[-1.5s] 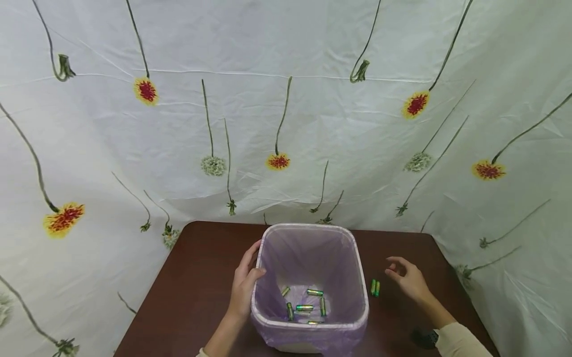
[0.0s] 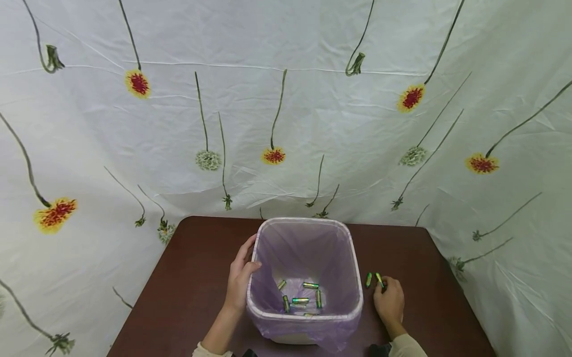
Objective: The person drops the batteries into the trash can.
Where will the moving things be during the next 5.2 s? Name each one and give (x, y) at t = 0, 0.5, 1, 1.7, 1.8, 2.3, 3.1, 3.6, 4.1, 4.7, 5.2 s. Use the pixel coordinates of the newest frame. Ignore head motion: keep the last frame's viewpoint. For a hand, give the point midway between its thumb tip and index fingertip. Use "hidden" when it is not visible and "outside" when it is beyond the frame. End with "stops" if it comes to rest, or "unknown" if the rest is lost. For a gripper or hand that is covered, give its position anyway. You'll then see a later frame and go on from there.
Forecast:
green and gold battery: (380, 280) (384, 277) (386, 269) (378, 248) (375, 244) (366, 228) (334, 222) (315, 220) (302, 250) (285, 293) (285, 293)
right hand: (369, 281) (374, 277) (376, 269) (368, 248) (366, 244) (356, 228) (325, 222) (306, 221) (298, 216) (310, 220) (330, 221)

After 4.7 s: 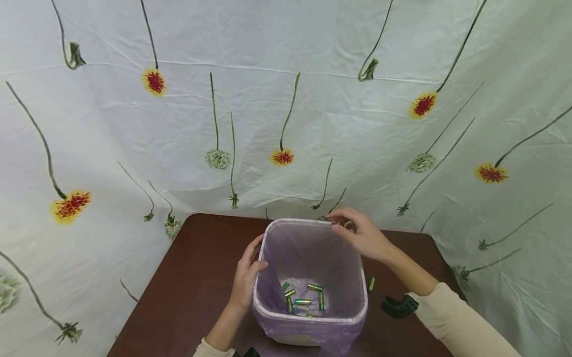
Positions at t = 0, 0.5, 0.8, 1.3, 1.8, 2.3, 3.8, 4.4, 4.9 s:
green and gold battery: (372, 284) (372, 284) (372, 284) (372, 284) (372, 284) (372, 284) (386, 279) (382, 251) (374, 232)
right hand: (318, 222) (337, 223) (347, 224) (363, 231) (370, 242) (369, 259) (375, 277) (370, 250) (361, 232)

